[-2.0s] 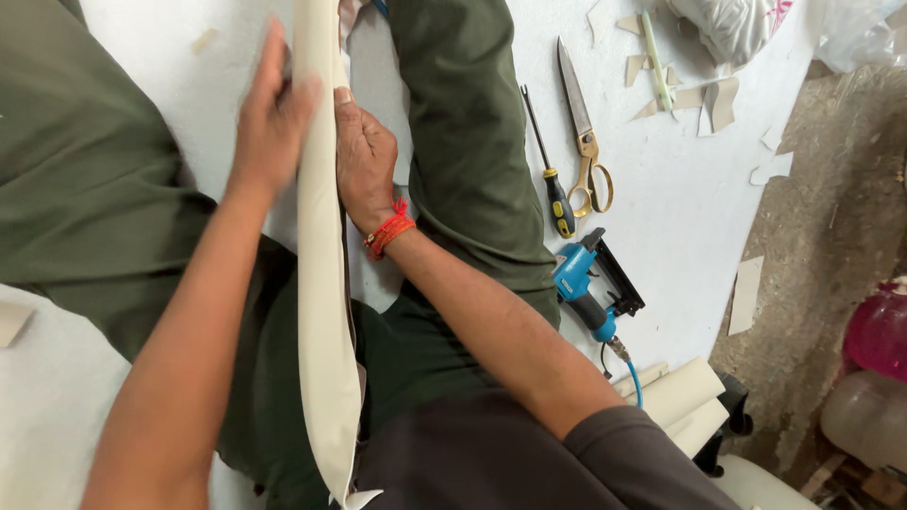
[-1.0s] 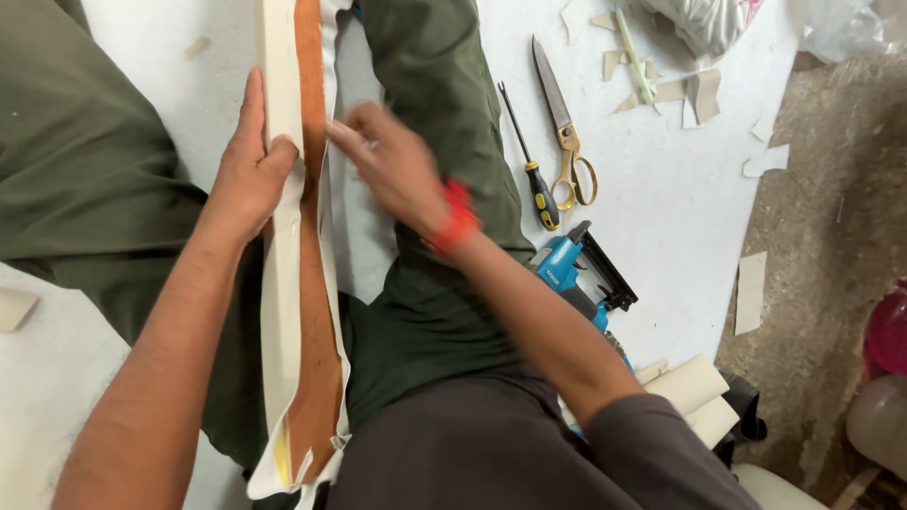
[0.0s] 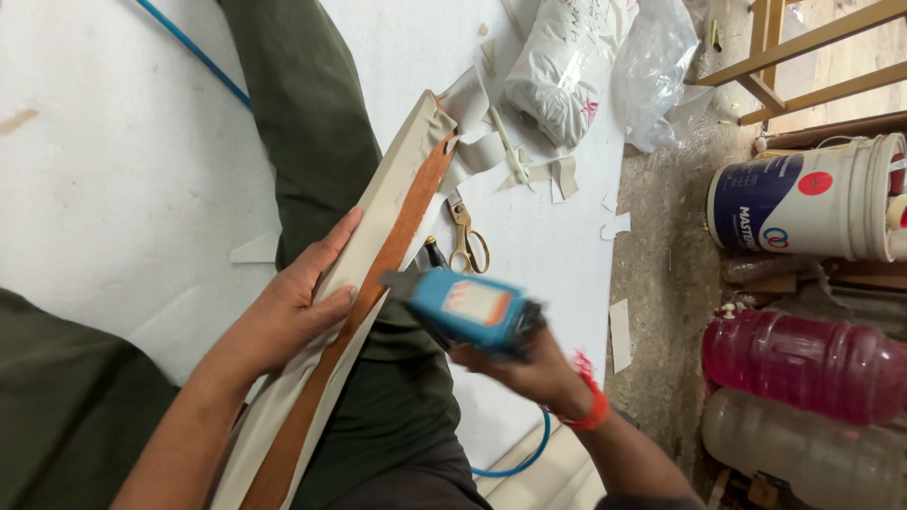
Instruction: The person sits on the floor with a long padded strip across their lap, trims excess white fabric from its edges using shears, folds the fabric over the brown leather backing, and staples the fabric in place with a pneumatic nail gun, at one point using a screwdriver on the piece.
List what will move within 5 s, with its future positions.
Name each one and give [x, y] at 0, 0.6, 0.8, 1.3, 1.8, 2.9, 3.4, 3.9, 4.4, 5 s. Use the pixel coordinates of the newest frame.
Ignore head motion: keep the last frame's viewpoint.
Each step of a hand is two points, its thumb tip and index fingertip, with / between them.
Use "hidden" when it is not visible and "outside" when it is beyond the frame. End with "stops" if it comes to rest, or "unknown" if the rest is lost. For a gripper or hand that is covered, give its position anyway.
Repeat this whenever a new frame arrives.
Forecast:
long padded strip with cream fabric and brown backing: [351, 305] [355, 298] [354, 296] [358, 283] [326, 270] [174, 315] [187, 305] [189, 308] [191, 303] [185, 308]
blue pneumatic staple gun: [465, 307] [430, 326] [450, 303] [466, 275] [519, 296] [467, 328] stops
left hand: [356, 293]/[359, 212] [354, 296]/[359, 212] [352, 298]/[358, 216] [352, 294]/[362, 210] [322, 281]/[315, 187] [191, 355]/[98, 271] [199, 320]/[174, 261] [196, 317]/[116, 244] [116, 156]/[145, 136] [160, 283]/[114, 213]
right hand: [469, 362]/[475, 324] [442, 358]/[438, 320] [448, 340]/[450, 314] [461, 321]/[469, 284] [502, 330]/[506, 310] [166, 242]/[173, 283] [179, 263]/[190, 283] [184, 264]/[194, 283] [189, 262]/[200, 283] [174, 267]/[181, 291]

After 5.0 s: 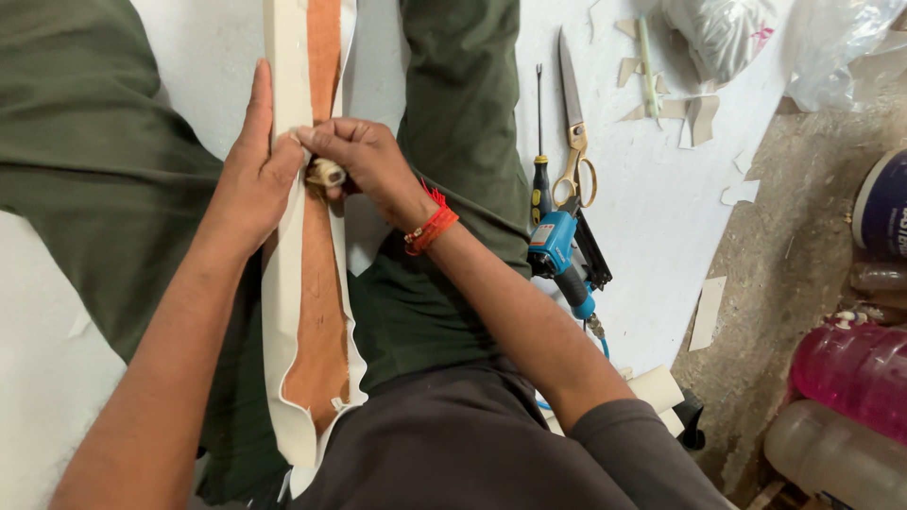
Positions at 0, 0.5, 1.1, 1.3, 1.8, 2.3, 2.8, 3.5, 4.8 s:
long padded strip with cream fabric and brown backing: [308, 170] [365, 162] [460, 198] [459, 199] [460, 194] [305, 89] [306, 164] [318, 183] [319, 170]
blue pneumatic staple gun: [564, 252] [562, 248] [553, 259] [537, 238] [555, 212] [600, 242] [567, 263] stops
black and yellow screwdriver: [540, 160] [540, 160] [540, 160] [540, 160] [540, 160] [540, 160] [540, 160] [428, 256] [408, 240]
left hand: [292, 138]/[260, 61] [352, 156]/[334, 70] [459, 195]/[471, 109] [458, 201]/[467, 114] [452, 201]/[464, 110] [288, 148]/[249, 48] [295, 215]/[260, 135] [327, 239]/[276, 148] [333, 245]/[266, 148]
right hand: [305, 126]/[305, 153] [537, 295]/[585, 247] [542, 309]/[553, 276] [517, 289]/[522, 267] [532, 269]/[536, 251] [581, 278]/[606, 240] [557, 211]/[565, 192] [449, 293]/[443, 245] [429, 270]/[418, 232]

